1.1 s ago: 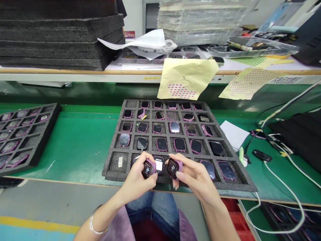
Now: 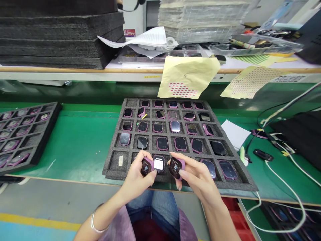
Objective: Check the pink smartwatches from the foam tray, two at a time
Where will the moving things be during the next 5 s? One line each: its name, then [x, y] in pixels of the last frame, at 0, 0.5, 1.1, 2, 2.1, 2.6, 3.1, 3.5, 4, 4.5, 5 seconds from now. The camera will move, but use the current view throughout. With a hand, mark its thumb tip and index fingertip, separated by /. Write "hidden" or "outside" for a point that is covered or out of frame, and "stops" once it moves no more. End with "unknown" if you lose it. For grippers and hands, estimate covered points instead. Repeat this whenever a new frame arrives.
pink smartwatch: [147, 167] [154, 164] [155, 165] [149, 169] [149, 169] [148, 169] [148, 168] [147, 167] [152, 164] [155, 165] [150, 168]
left hand: [155, 170]/[151, 162] [155, 166]/[159, 151] [158, 167]/[159, 153] [155, 173]/[154, 164] [156, 172]/[154, 164] [154, 173]/[153, 165] [154, 173]/[152, 163] [154, 170]/[151, 162] [160, 169]/[159, 153] [156, 167]/[161, 153] [158, 172]/[155, 163]
right hand: [178, 170]/[170, 154] [177, 166]/[172, 148] [176, 164]/[172, 147] [176, 171]/[171, 153] [176, 171]/[171, 153] [176, 170]/[171, 153] [178, 170]/[171, 153] [179, 171]/[172, 153] [179, 165]/[170, 148] [175, 167]/[171, 149] [178, 168]/[171, 153]

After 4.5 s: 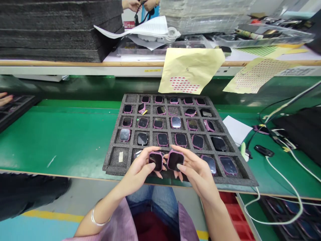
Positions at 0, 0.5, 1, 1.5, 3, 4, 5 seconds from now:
pink smartwatch: [155, 161] [151, 163] [154, 152] [152, 156] [150, 158] [154, 158] [149, 163]
pink smartwatch: [175, 161] [175, 161] [183, 153] [179, 157] [178, 158] [176, 157] [175, 159]
left hand: [157, 163]/[161, 149] [159, 168]/[156, 159] [165, 153]/[159, 147] [161, 158]/[157, 152] [157, 160]/[155, 152] [155, 159]/[160, 146] [158, 167]/[154, 159]
right hand: [176, 163]/[172, 145] [179, 164]/[172, 149] [189, 151]/[180, 136] [183, 157]/[174, 141] [181, 157]/[173, 142] [177, 161]/[173, 138] [176, 162]/[171, 145]

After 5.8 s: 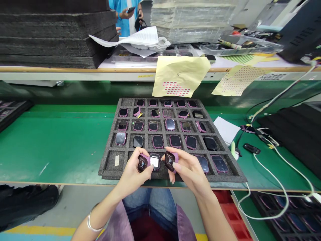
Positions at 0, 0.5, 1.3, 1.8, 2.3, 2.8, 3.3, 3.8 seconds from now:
pink smartwatch: [143, 163] [143, 163] [142, 161] [151, 161] [151, 162] [151, 162] [155, 138] [152, 132]
pink smartwatch: [171, 161] [171, 160] [172, 161] [171, 159] [171, 160] [169, 160] [174, 137] [174, 130]
left hand: [151, 164]/[147, 158] [150, 164]/[147, 158] [150, 161]/[146, 156] [150, 161]/[155, 148] [152, 163]/[155, 150] [160, 165]/[156, 157] [160, 141]/[162, 134] [158, 136]/[159, 128]
right hand: [172, 163]/[166, 147] [172, 162]/[167, 147] [174, 163]/[168, 147] [170, 163]/[167, 143] [171, 162]/[167, 143] [172, 164]/[167, 145] [177, 137]/[165, 124] [177, 131]/[166, 120]

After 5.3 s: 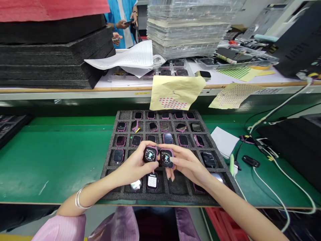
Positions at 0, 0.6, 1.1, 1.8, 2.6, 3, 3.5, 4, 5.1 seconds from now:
pink smartwatch: [150, 155] [149, 155] [146, 159] [145, 158] [144, 158] [141, 157] [140, 157] [149, 157] [145, 161]
left hand: [157, 163]/[157, 147] [150, 158]/[155, 147] [153, 164]/[152, 157] [150, 161]/[150, 154] [148, 162]/[149, 156] [147, 160]/[146, 153] [146, 160]/[145, 153] [150, 159]/[154, 148] [152, 166]/[150, 159]
right hand: [170, 158]/[159, 144] [167, 160]/[161, 143] [166, 162]/[159, 149] [165, 165]/[157, 150] [165, 164]/[158, 149] [167, 165]/[158, 150] [170, 166]/[161, 150] [167, 160]/[161, 144] [163, 169]/[156, 153]

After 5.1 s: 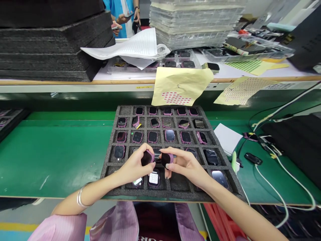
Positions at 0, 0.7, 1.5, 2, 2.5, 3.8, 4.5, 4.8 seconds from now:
pink smartwatch: [147, 158] [147, 157] [145, 155] [144, 155] [143, 153] [152, 156] [151, 157] [150, 158]
pink smartwatch: [167, 159] [168, 160] [169, 160] [171, 159] [174, 158] [171, 158] [174, 162] [181, 173]
left hand: [154, 163]/[152, 156] [152, 161]/[152, 154] [150, 159]/[150, 152] [148, 158]/[149, 152] [148, 157]/[148, 150] [153, 159]/[157, 148] [157, 155]/[156, 150] [156, 156]/[156, 150]
right hand: [166, 167]/[159, 150] [168, 164]/[160, 148] [168, 165]/[160, 148] [169, 164]/[162, 149] [173, 164]/[165, 146] [170, 159]/[163, 145] [177, 159]/[166, 147] [177, 180]/[172, 155]

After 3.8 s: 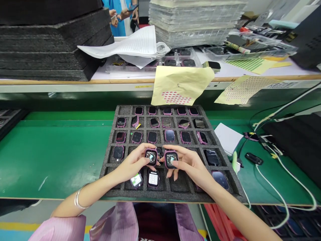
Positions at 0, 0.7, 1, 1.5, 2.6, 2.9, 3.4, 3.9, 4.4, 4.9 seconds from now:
pink smartwatch: [151, 157] [150, 158] [149, 159] [137, 173] [156, 173] [157, 177] [156, 178] [156, 179] [157, 175] [156, 176]
pink smartwatch: [171, 159] [174, 163] [181, 174] [178, 184] stops
pink smartwatch: [199, 185] [199, 185] [199, 185] [203, 183] [200, 183] [194, 184] [200, 190] [216, 200] [202, 189] [196, 190]
left hand: [152, 159]/[157, 148] [156, 156]/[156, 151] [155, 157]/[155, 151] [142, 175]/[143, 161] [167, 178]/[164, 163] [165, 180]/[163, 172] [167, 181]/[162, 173] [167, 180]/[159, 174] [167, 177]/[161, 169] [166, 178]/[161, 171]
right hand: [170, 160]/[163, 145] [177, 160]/[166, 148] [177, 181]/[172, 155] [197, 178]/[197, 169] [198, 179]/[186, 159] [191, 180]/[180, 161] [192, 184]/[178, 164] [193, 186]/[178, 166] [191, 181]/[179, 162] [190, 182]/[179, 163]

